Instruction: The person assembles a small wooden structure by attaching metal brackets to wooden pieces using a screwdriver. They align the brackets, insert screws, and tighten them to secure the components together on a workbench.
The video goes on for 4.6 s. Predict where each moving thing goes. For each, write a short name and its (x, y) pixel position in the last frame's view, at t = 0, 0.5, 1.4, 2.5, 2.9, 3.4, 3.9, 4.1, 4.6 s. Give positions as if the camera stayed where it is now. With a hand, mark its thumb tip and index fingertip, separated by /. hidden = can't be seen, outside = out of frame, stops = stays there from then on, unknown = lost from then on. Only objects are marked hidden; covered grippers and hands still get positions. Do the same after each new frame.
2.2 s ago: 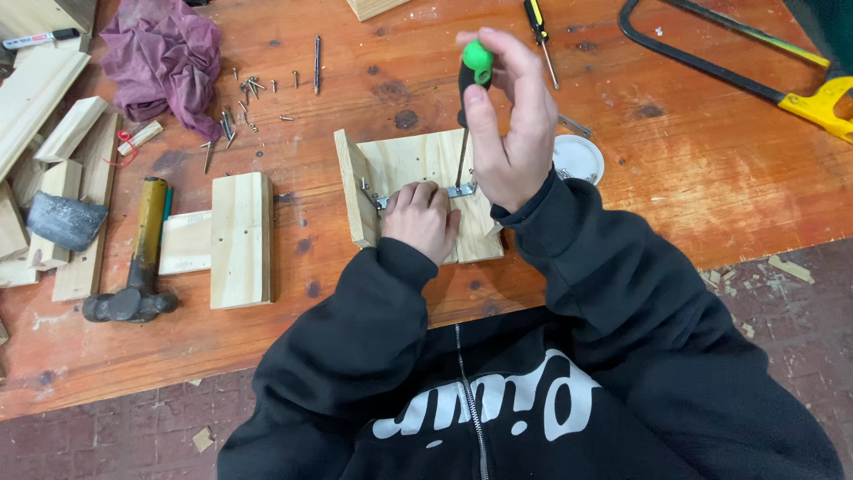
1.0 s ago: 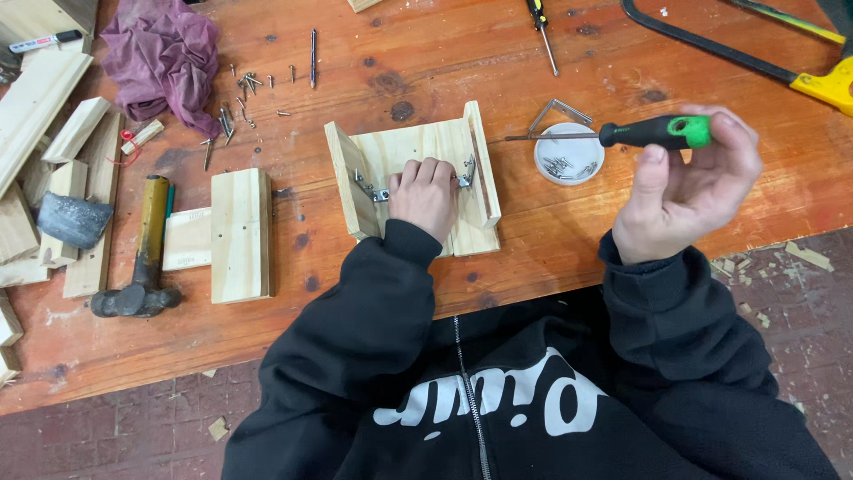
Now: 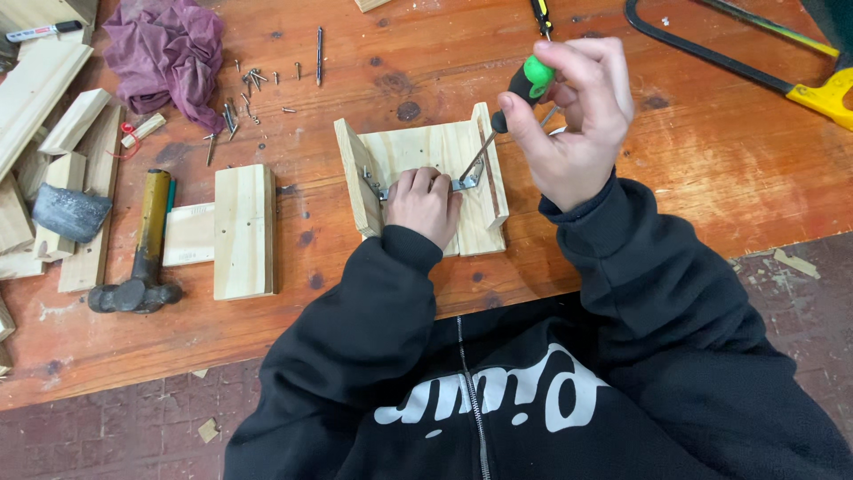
green and black screwdriver: (505, 117) (486, 103) (480, 92) (511, 114) (501, 118) (480, 96) (465, 80) (467, 81) (552, 79)
left hand: (453, 192)/(445, 186) (454, 192)/(444, 186) (460, 191)/(450, 172) (458, 191)/(445, 182) (456, 190)/(445, 186) (456, 192)/(444, 186) (458, 191)/(443, 184) (459, 190)/(446, 182) (463, 180)/(464, 176)
right hand: (505, 91)/(535, 50) (501, 81)/(501, 27) (492, 71)/(502, 12) (520, 98)/(560, 56) (499, 101)/(539, 59) (497, 77)/(494, 18) (445, 73)/(463, 18) (461, 76)/(464, 14) (551, 73)/(601, 16)

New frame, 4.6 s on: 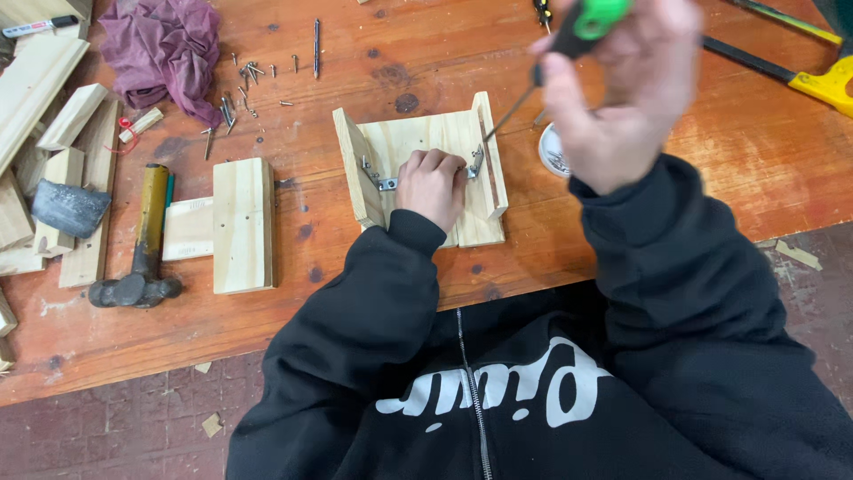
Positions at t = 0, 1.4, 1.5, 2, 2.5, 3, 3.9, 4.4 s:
green and black screwdriver: (546, 67) (537, 189) stops
wooden base with upright panel: (405, 168) (405, 168) (405, 168) (405, 168) (413, 175) (409, 142) (400, 83) (400, 83)
small wooden panel with metal bracket: (489, 156) (489, 156) (489, 156) (489, 156) (489, 156) (497, 112) (421, 174) (407, 170)
small metal screw: (468, 169) (510, 209) (511, 210) (573, 144) hidden hidden hidden hidden
left hand: (461, 173)/(462, 168) (508, 218)/(510, 216) (510, 222)/(512, 219) (490, 202)/(489, 197) (477, 250)/(453, 215) (456, 212)/(444, 176) (411, 152)/(418, 135) (434, 179)/(417, 138)
right hand: (545, 61)/(595, 1) (520, 215)/(514, 211) (520, 211)/(517, 205) (578, 143)/(582, 141) (475, 150)/(503, 91) (495, 121)/(506, 59) (451, 182)/(430, 158) (434, 177)/(420, 155)

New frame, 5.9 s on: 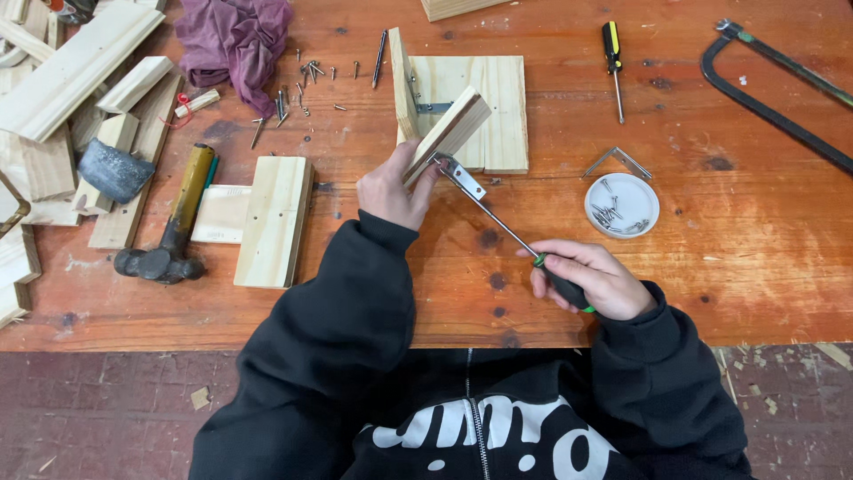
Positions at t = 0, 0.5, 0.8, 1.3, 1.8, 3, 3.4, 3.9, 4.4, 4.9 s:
green and black screwdriver: (538, 260) (541, 257) (542, 254) (547, 233) (539, 236) (541, 234) (531, 242) (534, 240) (528, 244) (534, 240)
right hand: (552, 260)/(527, 251) (552, 258)/(524, 251) (551, 257)/(526, 245) (542, 248)/(539, 222) (551, 240)/(535, 244) (536, 242)/(547, 235) (541, 244)/(526, 243) (548, 238)/(532, 233) (534, 248)/(525, 238) (532, 250)/(531, 230)

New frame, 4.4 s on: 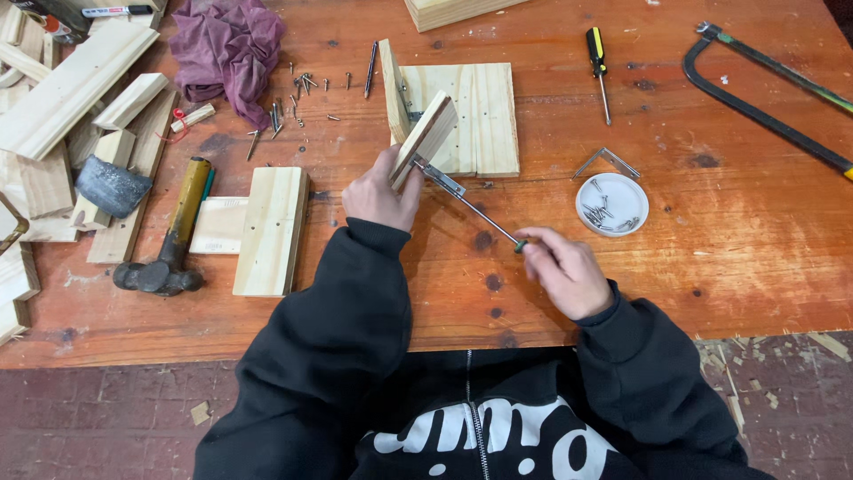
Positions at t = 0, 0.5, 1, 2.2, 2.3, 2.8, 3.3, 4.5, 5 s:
green and black screwdriver: (518, 245) (523, 241) (521, 245) (554, 226) (556, 228) (538, 179) (538, 179) (561, 232) (564, 241)
small wooden panel with metal bracket: (424, 139) (425, 138) (424, 139) (432, 140) (434, 143) (472, 170) (478, 171) (442, 149) (428, 148)
left hand: (416, 170)/(401, 153) (416, 169)/(401, 153) (419, 168)/(401, 155) (427, 167)/(409, 158) (429, 170)/(411, 163) (452, 197)/(448, 176) (460, 201)/(456, 179) (437, 175)/(421, 162) (426, 170)/(412, 156)
right hand: (526, 250)/(516, 240) (523, 251)/(521, 232) (522, 256)/(519, 239) (550, 233)/(560, 227) (550, 235)/(562, 229) (491, 221)/(496, 214) (478, 220)/(484, 222) (547, 252)/(562, 225) (570, 252)/(562, 228)

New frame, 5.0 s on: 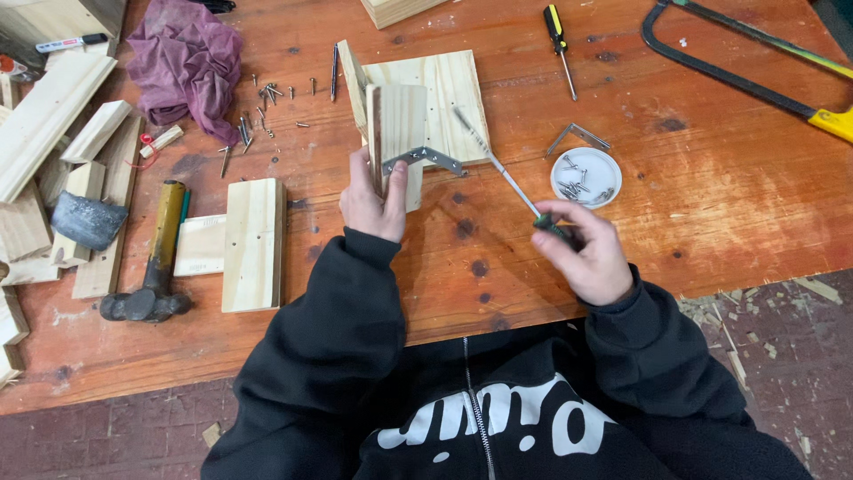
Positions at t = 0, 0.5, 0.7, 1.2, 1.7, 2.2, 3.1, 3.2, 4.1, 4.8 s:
green and black screwdriver: (540, 217) (514, 240) (512, 245) (518, 241) (528, 226) (539, 225) stops
small wooden panel with metal bracket: (397, 141) (392, 140) (396, 142) (407, 139) (404, 139) (420, 148) stops
left hand: (398, 164)/(383, 151) (395, 166)/(377, 143) (398, 169)/(384, 151) (405, 169)/(390, 151) (405, 170)/(389, 150) (416, 176)/(401, 156) stops
right hand: (550, 228)/(539, 205) (525, 242)/(505, 233) (524, 245)/(501, 240) (531, 239)/(506, 234) (525, 236)/(533, 212) (540, 231)/(537, 216) (534, 233)/(535, 223) (529, 236)/(531, 217) (545, 227)/(536, 225) (536, 235)/(540, 217)

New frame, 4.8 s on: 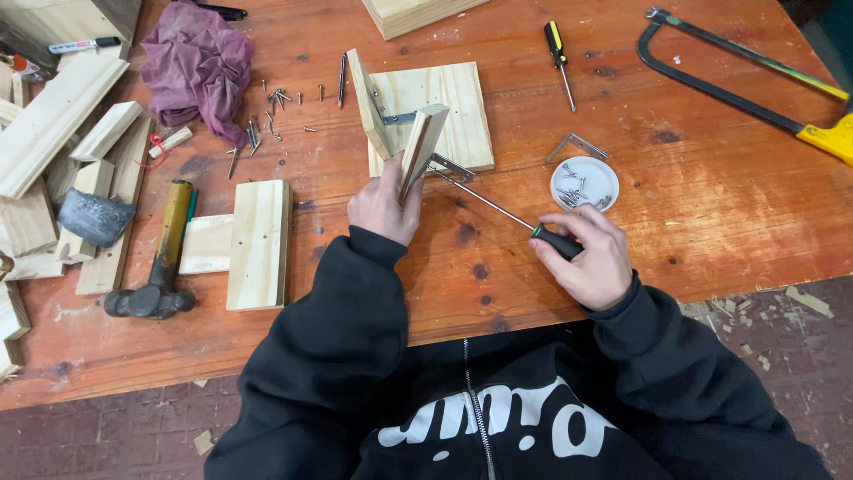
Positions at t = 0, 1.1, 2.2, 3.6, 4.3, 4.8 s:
green and black screwdriver: (536, 231) (536, 230) (548, 216) (509, 149) stops
small wooden panel with metal bracket: (422, 151) (419, 147) (424, 148) (456, 165) stops
left hand: (419, 184)/(405, 155) (416, 181)/(400, 155) (418, 183)/(405, 158) (445, 199)/(436, 173) stops
right hand: (536, 239)/(540, 221) (536, 235)/(539, 224) (545, 219)/(550, 215) (469, 190)/(466, 189) (465, 196)/(465, 196) (466, 195)/(465, 198)

